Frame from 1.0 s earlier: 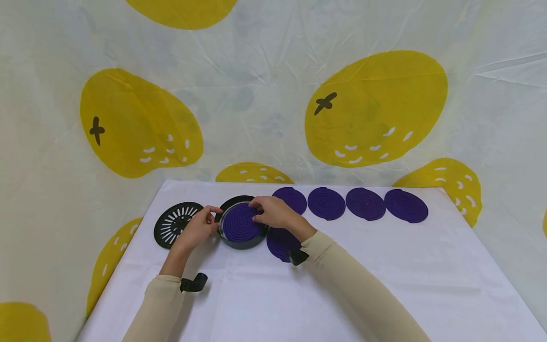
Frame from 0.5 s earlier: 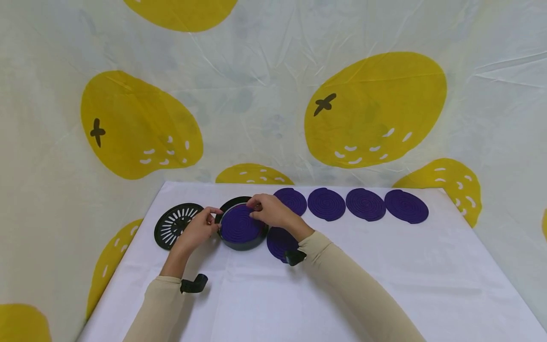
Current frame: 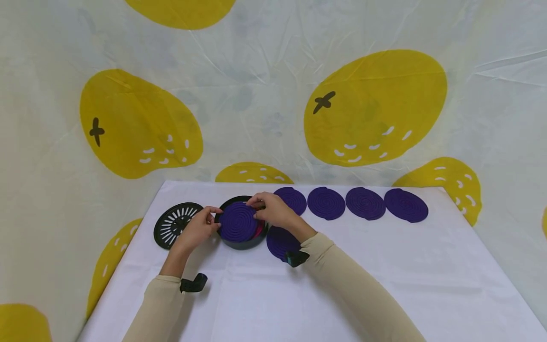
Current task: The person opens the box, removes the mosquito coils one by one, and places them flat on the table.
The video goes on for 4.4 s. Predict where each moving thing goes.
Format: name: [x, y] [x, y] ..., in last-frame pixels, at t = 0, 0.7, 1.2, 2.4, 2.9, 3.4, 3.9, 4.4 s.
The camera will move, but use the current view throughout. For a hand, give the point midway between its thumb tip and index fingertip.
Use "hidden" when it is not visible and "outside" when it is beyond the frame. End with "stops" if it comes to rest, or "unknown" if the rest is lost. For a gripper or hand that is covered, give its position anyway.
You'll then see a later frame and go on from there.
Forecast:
purple mosquito coil: [238, 222] [237, 223] [239, 221] [249, 215] [259, 215] [271, 217] [276, 218] [282, 220]
right hand: [255, 211] [252, 213] [252, 216] [265, 209] [275, 209] [287, 210] [293, 211] [299, 213]

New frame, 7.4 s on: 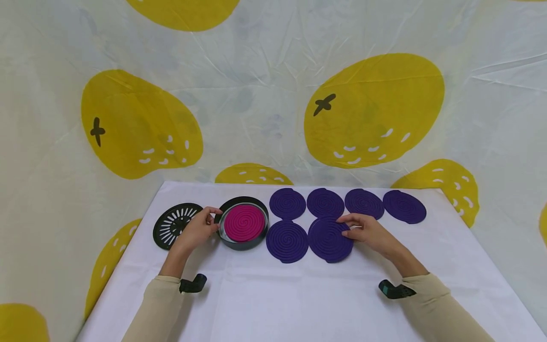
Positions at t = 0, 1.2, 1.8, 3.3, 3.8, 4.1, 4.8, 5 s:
right hand: [347, 230] [349, 231] [352, 225] [317, 220] [302, 218] [292, 217] [272, 213] [267, 214]

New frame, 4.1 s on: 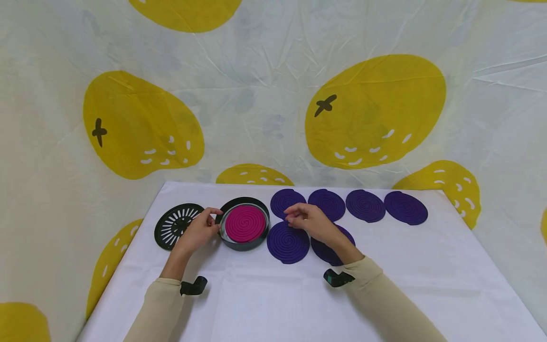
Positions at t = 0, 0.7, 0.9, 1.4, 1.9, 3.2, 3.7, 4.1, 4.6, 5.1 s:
right hand: [293, 218] [273, 214] [268, 215] [259, 214] [256, 214] [252, 213] stops

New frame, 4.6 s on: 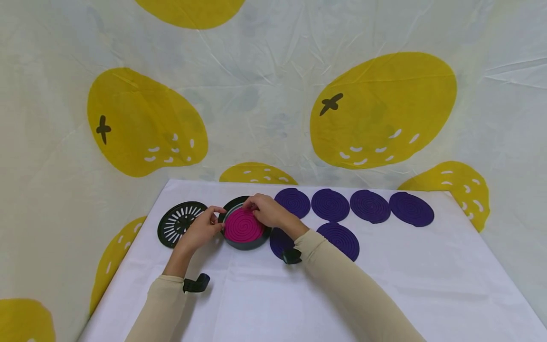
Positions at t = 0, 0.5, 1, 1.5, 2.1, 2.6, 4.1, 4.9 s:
pink mosquito coil: [244, 225] [243, 223] [245, 222] [244, 222] [245, 222] [253, 214] [284, 211] [305, 217]
right hand: [253, 210] [254, 208] [255, 212] [254, 213] [256, 217] [266, 208] [300, 207] [323, 212]

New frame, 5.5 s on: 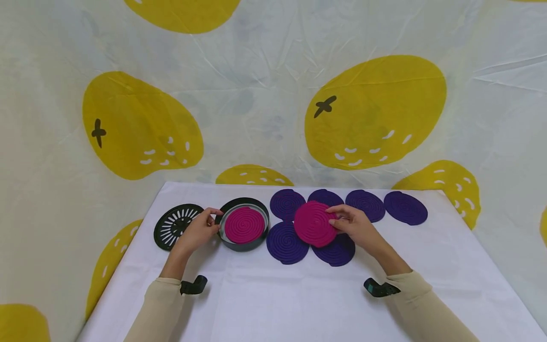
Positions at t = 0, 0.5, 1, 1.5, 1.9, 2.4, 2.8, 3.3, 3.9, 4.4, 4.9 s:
pink mosquito coil: [316, 224] [329, 228] [340, 233] [348, 235] [353, 235] [362, 236] [368, 237] [376, 239] [380, 243] stops
right hand: [335, 218] [347, 223] [359, 228] [368, 231] [374, 231] [382, 231] [389, 232] [396, 232] [401, 235] stops

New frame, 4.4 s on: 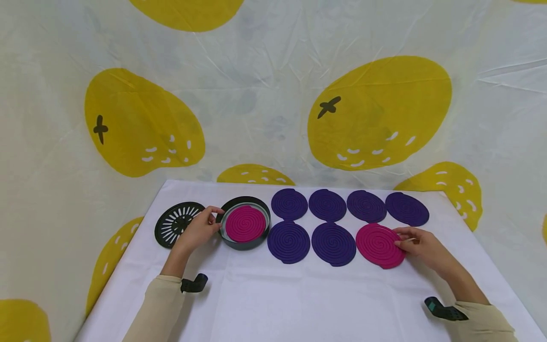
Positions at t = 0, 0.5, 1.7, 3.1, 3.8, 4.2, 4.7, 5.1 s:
right hand: [402, 240] [404, 239] [388, 225] [357, 220] [338, 217] [324, 216] [305, 216] [290, 219]

